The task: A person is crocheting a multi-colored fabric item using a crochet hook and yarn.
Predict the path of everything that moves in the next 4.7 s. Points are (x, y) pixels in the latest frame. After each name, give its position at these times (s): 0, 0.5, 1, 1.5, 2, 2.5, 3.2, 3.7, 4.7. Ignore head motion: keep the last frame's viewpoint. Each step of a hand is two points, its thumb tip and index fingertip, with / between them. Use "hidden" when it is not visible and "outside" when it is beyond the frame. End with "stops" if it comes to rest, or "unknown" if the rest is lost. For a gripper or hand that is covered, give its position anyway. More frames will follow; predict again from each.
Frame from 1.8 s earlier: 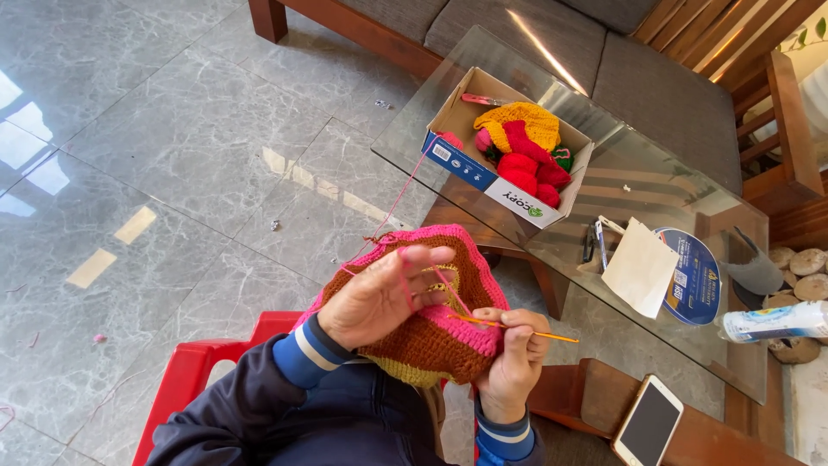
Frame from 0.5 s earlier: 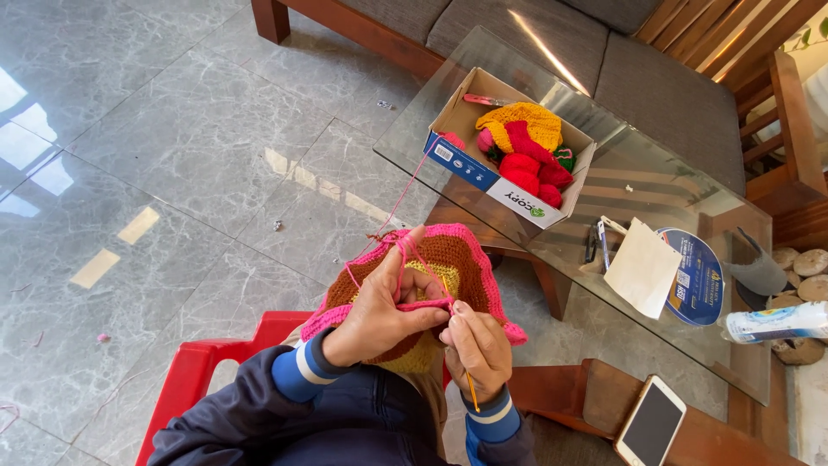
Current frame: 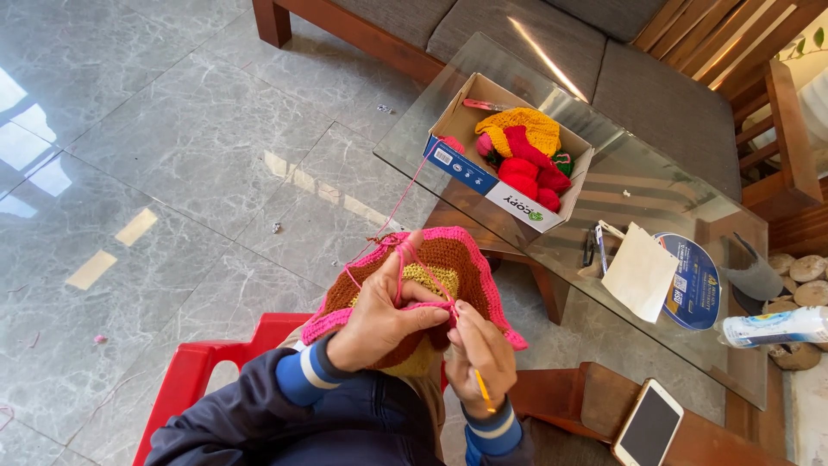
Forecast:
orange crochet hook: (470, 352) (502, 366) (476, 334) (487, 359) (496, 345) (509, 319) (475, 345) (506, 361) (504, 363)
left hand: (445, 312)/(419, 233) (439, 319)/(429, 234) (454, 317)/(438, 252) (443, 321)/(438, 243) (451, 324)/(448, 250) (417, 287)/(433, 289) (464, 326)/(428, 238) (428, 329)/(446, 245) (423, 337)/(462, 275)
right hand: (455, 335)/(461, 322) (493, 359)/(489, 343) (459, 320)/(458, 309) (477, 349)/(475, 335) (484, 335)/(480, 327) (510, 313)/(495, 313) (464, 333)/(471, 324) (500, 357)/(491, 342) (494, 357)/(489, 344)

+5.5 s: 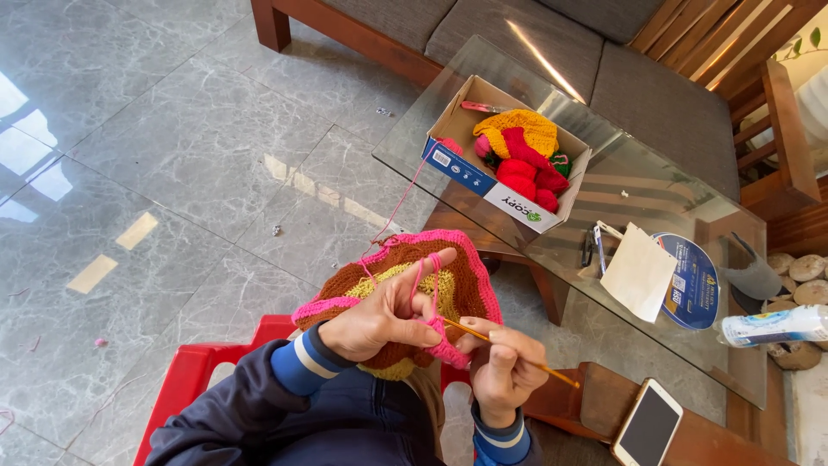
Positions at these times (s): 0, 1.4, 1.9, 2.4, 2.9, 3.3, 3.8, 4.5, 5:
orange crochet hook: (510, 352) (509, 335) (511, 361) (510, 339) (493, 319) (478, 333) (501, 334) (494, 367) (504, 329)
left hand: (440, 342)/(455, 252) (444, 351)/(462, 260) (432, 352)/(467, 274) (437, 344)/(462, 271) (458, 329)/(442, 239) (454, 331)/(448, 264) (441, 323)/(441, 253) (423, 327)/(451, 268) (441, 327)/(449, 265)
right hand: (507, 347)/(497, 336) (516, 334)/(499, 329) (505, 361)/(502, 348) (517, 337)/(500, 335) (496, 314)/(482, 309) (470, 335)/(466, 318) (498, 330)/(486, 321) (490, 362)/(481, 353) (506, 327)/(489, 322)

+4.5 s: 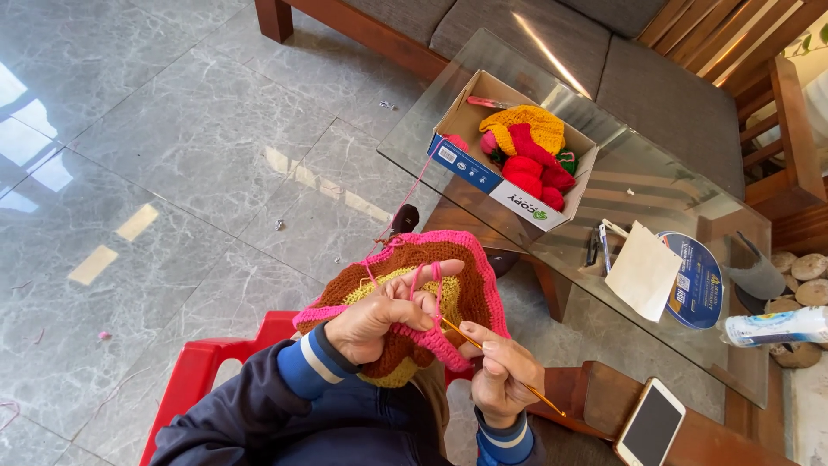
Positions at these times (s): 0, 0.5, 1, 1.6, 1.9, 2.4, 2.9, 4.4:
pink, brown and yellow crocheted piece: (408, 304) (409, 302) (398, 295) (400, 288) (399, 284) (407, 298) (404, 303) (404, 305)
orange crochet hook: (502, 366) (513, 329) (498, 311) (500, 309) (485, 313) (463, 319) (545, 332) (490, 319)
left hand: (432, 326)/(459, 267) (449, 326)/(458, 263) (443, 310)/(441, 252) (437, 301)/(433, 258) (431, 302)/(437, 266) (428, 307)/(445, 280) (434, 302)/(438, 285) (431, 310)/(435, 295)
right hand: (498, 362)/(489, 352) (515, 327)/(498, 321) (500, 306)/(484, 302) (497, 302)/(486, 290) (442, 310)/(442, 295) (453, 304)/(450, 300) (555, 334)/(521, 316) (486, 315)/(470, 306)

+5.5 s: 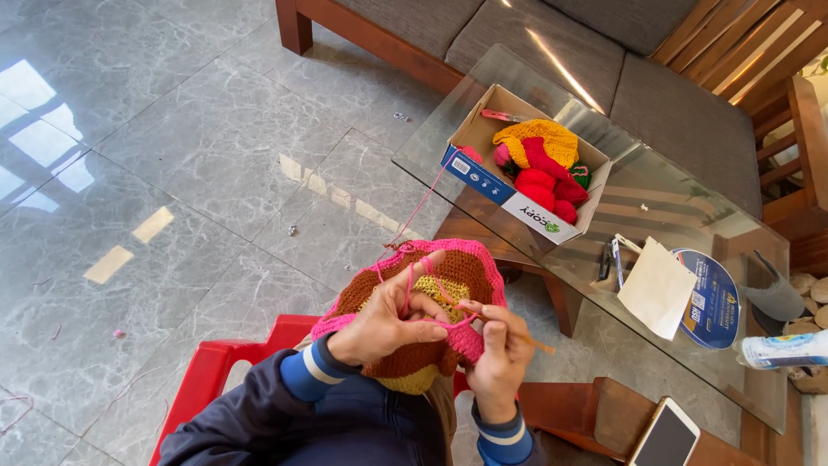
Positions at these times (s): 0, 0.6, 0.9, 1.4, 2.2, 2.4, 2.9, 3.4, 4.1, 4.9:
pink, brown and yellow crocheted piece: (418, 312) (415, 312) (413, 311) (414, 309) (416, 310) (419, 311) (422, 313) (420, 313) (434, 318) (437, 319)
orange crochet hook: (497, 325) (504, 329) (461, 341) (503, 354) (514, 350) (516, 334) (486, 351) (510, 334) (510, 350) (510, 355)
left hand: (446, 333)/(442, 252) (435, 326)/(443, 277) (440, 315)/(437, 265) (435, 325)/(444, 281) (444, 325)/(459, 275) (448, 323)/(457, 273) (457, 332)/(457, 270) (456, 330)/(466, 289) (410, 294)/(388, 317) (398, 293)/(391, 319)
right hand: (495, 323)/(486, 311) (493, 324)/(477, 322) (451, 340)/(450, 325) (494, 349)/(487, 338) (498, 340)/(486, 331) (513, 329)/(497, 326) (475, 343)/(472, 330) (503, 326)/(492, 325) (514, 341)/(498, 348) (517, 347)/(500, 351)

